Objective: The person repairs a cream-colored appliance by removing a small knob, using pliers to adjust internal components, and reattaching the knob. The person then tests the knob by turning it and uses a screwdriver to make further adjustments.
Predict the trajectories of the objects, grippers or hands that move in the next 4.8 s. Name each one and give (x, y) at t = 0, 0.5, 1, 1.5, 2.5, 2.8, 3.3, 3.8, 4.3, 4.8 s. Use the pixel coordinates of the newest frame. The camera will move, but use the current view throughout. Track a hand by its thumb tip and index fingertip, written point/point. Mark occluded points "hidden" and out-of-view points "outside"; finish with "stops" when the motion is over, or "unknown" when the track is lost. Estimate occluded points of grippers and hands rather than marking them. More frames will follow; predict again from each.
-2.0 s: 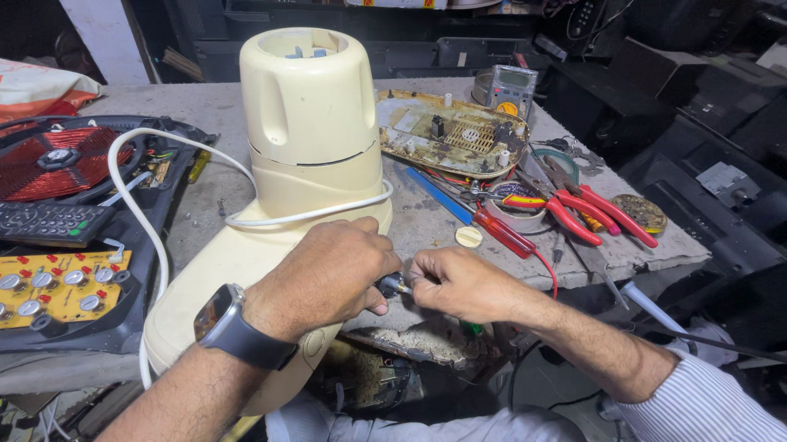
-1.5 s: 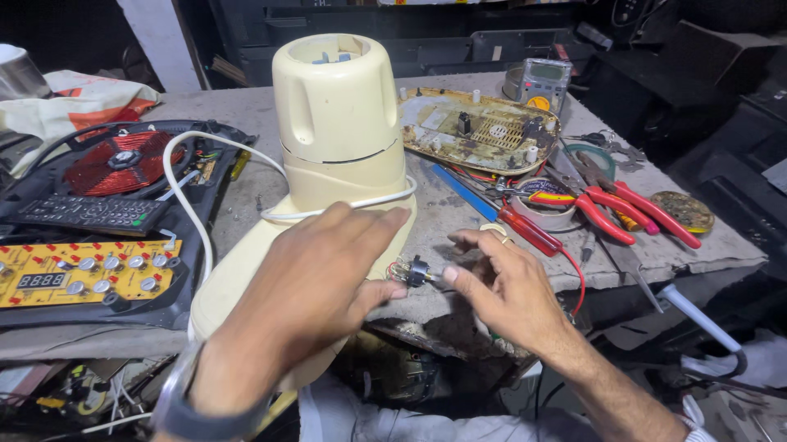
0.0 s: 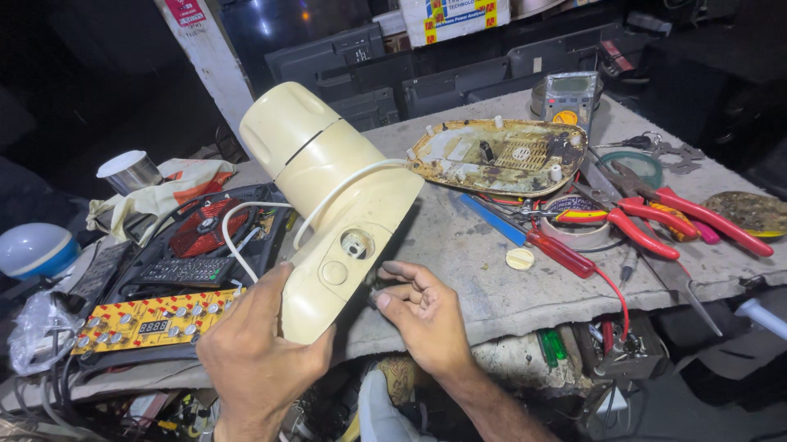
cream appliance housing: (334, 209) (329, 215) (330, 223) (333, 227) (335, 227) stops
black rotary switch: (376, 292) (376, 296) (341, 263) (343, 273) (348, 275) (349, 275) (343, 279) (342, 285) (351, 289) (349, 287)
left hand: (322, 309)/(286, 263) (310, 321)/(274, 273) (304, 330)/(273, 278) (308, 329)/(276, 280) (314, 324)/(278, 281) stops
right hand: (384, 304)/(385, 270) (398, 297)/(377, 283) (361, 272)/(350, 270) (358, 276)/(345, 268) (359, 271)/(346, 271) (358, 276)/(345, 272) (356, 288)/(338, 278) (360, 292)/(341, 279) (366, 284)/(350, 268) (368, 286)/(350, 272)

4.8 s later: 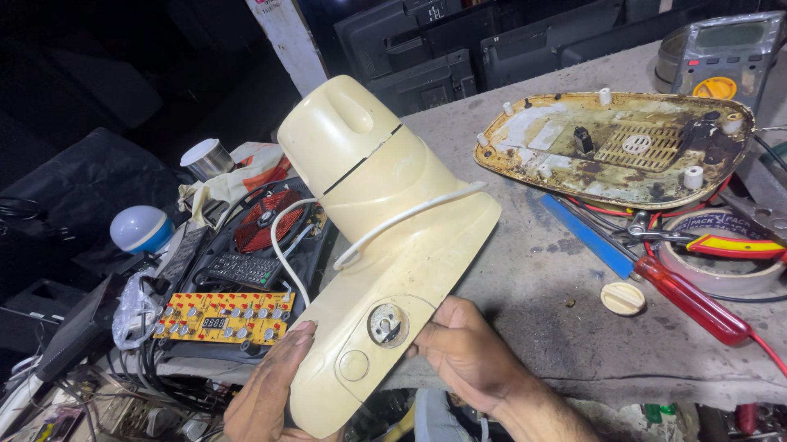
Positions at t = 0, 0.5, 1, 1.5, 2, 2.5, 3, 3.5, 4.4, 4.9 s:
cream appliance housing: (384, 248) (389, 251) (390, 253) (391, 247) (388, 246) (382, 289) (333, 338) (352, 314) (331, 298) (322, 312)
black rotary switch: (387, 325) (397, 328) (396, 331) (394, 330) (396, 325) (361, 286) (351, 289) (343, 292) (335, 288) (329, 285)
left hand: (342, 374)/(303, 330) (336, 377)/(306, 335) (345, 375)/(307, 337) (335, 378)/(305, 335) (321, 378)/(291, 338) (287, 338)/(284, 301) (278, 354)/(206, 284) (299, 342)/(287, 286) (286, 386)/(239, 355) (339, 324)/(313, 298)
right hand: (409, 328)/(390, 306) (411, 325)/(392, 295) (410, 324)/(396, 302) (415, 319)/(396, 302) (420, 297)/(396, 306) (389, 263)/(383, 259) (362, 305)/(377, 266) (354, 296)/(369, 274) (347, 305)/(308, 271) (361, 291)/(328, 252)

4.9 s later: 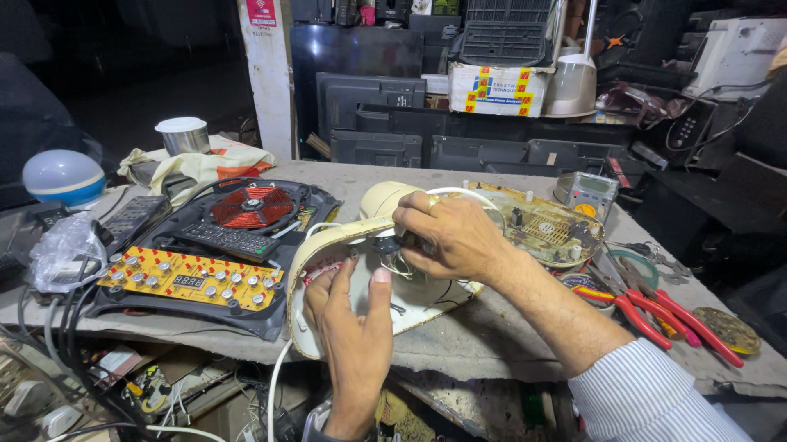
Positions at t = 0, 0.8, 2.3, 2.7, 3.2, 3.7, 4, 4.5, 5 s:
cream appliance housing: (375, 264) (367, 257) (417, 256) (414, 251) (416, 238) (413, 236) (407, 241) (402, 241) (401, 246)
black rotary switch: (387, 246) (367, 239) (403, 307) (407, 315) (407, 287) (402, 280) (400, 287) (402, 290) (402, 295)
small cream knob: (534, 316) (534, 316) (534, 316) (534, 316) (534, 316) (554, 324) hidden hidden hidden
left hand: (384, 275)/(352, 260) (370, 241)/(381, 253) (395, 302)/(384, 284) (400, 305)/(382, 285) (404, 281)/(374, 266) (399, 272)/(370, 256) (394, 282)/(376, 266) (382, 287)/(385, 272) (382, 293)/(381, 273)
right hand: (406, 256)/(399, 221) (420, 232)/(391, 198) (543, 310)/(545, 293) (448, 297)/(507, 239) (539, 325)/(549, 309) (573, 297)/(579, 297) (536, 325)/(548, 313) (536, 321)/(550, 314) (477, 304)/(483, 294)

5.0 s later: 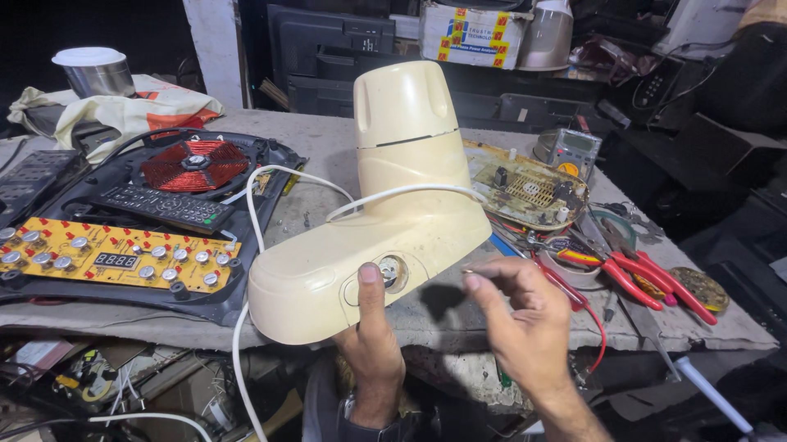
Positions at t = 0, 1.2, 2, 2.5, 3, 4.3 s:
cream appliance housing: (387, 215) (385, 219) (381, 221) (379, 222) (374, 224) (371, 226)
small metal nut: (467, 271) (391, 275) (387, 283) (385, 286) hidden (382, 285)
left hand: (367, 272)/(363, 247) (370, 284)/(369, 264) (357, 292)/(362, 258) (356, 294)/(364, 263) (353, 296)/(354, 261) (356, 298)/(353, 262)
right hand: (474, 281)/(480, 269) (393, 292)/(409, 265) (392, 297)/(394, 269) (390, 298)/(397, 283) stops

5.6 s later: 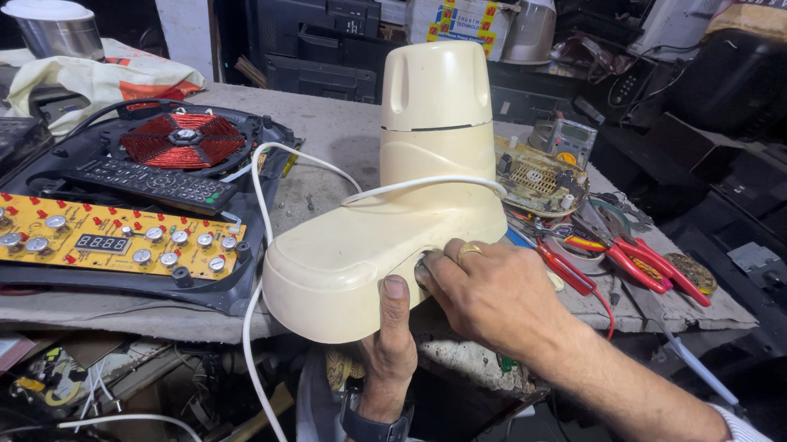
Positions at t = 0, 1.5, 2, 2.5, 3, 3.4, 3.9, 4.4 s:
cream appliance housing: (406, 206) (404, 207) (405, 206) (407, 205) (415, 213) (425, 220) (441, 225) (447, 233)
small metal nut: (423, 265) (421, 269) (421, 269) hidden hidden hidden hidden (467, 306)
left hand: (396, 281)/(391, 247) (397, 282)/(388, 246) (397, 284)/(383, 248) (394, 281)/(381, 245) (385, 288)/(379, 243) (396, 291)/(380, 243) (419, 298)/(415, 263) (424, 310)/(425, 274)
right hand: (428, 283)/(440, 269) (437, 285)/(430, 265) (432, 286)/(435, 266) (430, 289)/(429, 265) (423, 292)/(434, 287) (430, 305)/(445, 299) (451, 307)/(460, 294) (472, 316)/(483, 319)

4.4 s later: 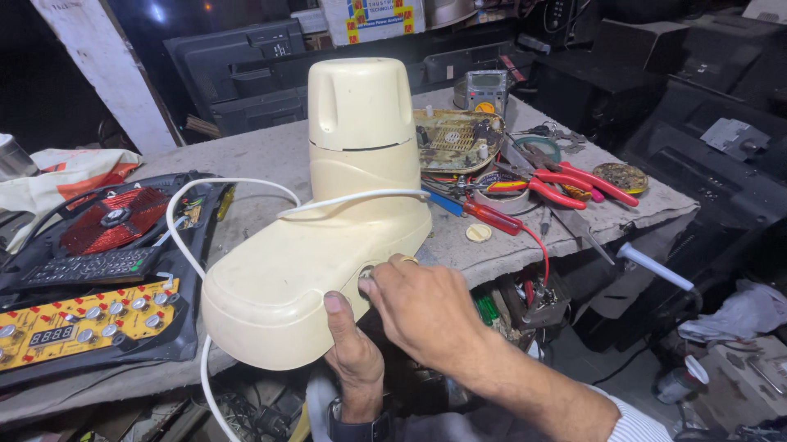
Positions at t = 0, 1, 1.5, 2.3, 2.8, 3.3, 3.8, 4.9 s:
cream appliance housing: (338, 221) (353, 227) (352, 226) (351, 227) (351, 228) (351, 232) (346, 235) (356, 213)
small metal nut: (366, 281) (388, 286) (387, 285) (387, 284) (386, 286) hidden hidden (358, 279)
red long-nose pliers: (544, 184) (544, 184) (544, 184) (544, 184) (544, 184) (544, 184) (544, 184) (481, 309)
left hand: (333, 297)/(336, 264) (370, 298)/(357, 273) (370, 298)/(360, 271) (366, 302)/(359, 274) (363, 302)/(355, 272) (371, 312)/(356, 279) (367, 319)/(351, 284) (312, 307)/(300, 263)
right hand: (372, 288)/(386, 287) (394, 293)/(396, 278) (393, 292)/(401, 284) (397, 293)/(396, 278) (394, 291)/(394, 280) (397, 295)/(404, 292) (404, 280)/(416, 287) (489, 367)/(482, 293)

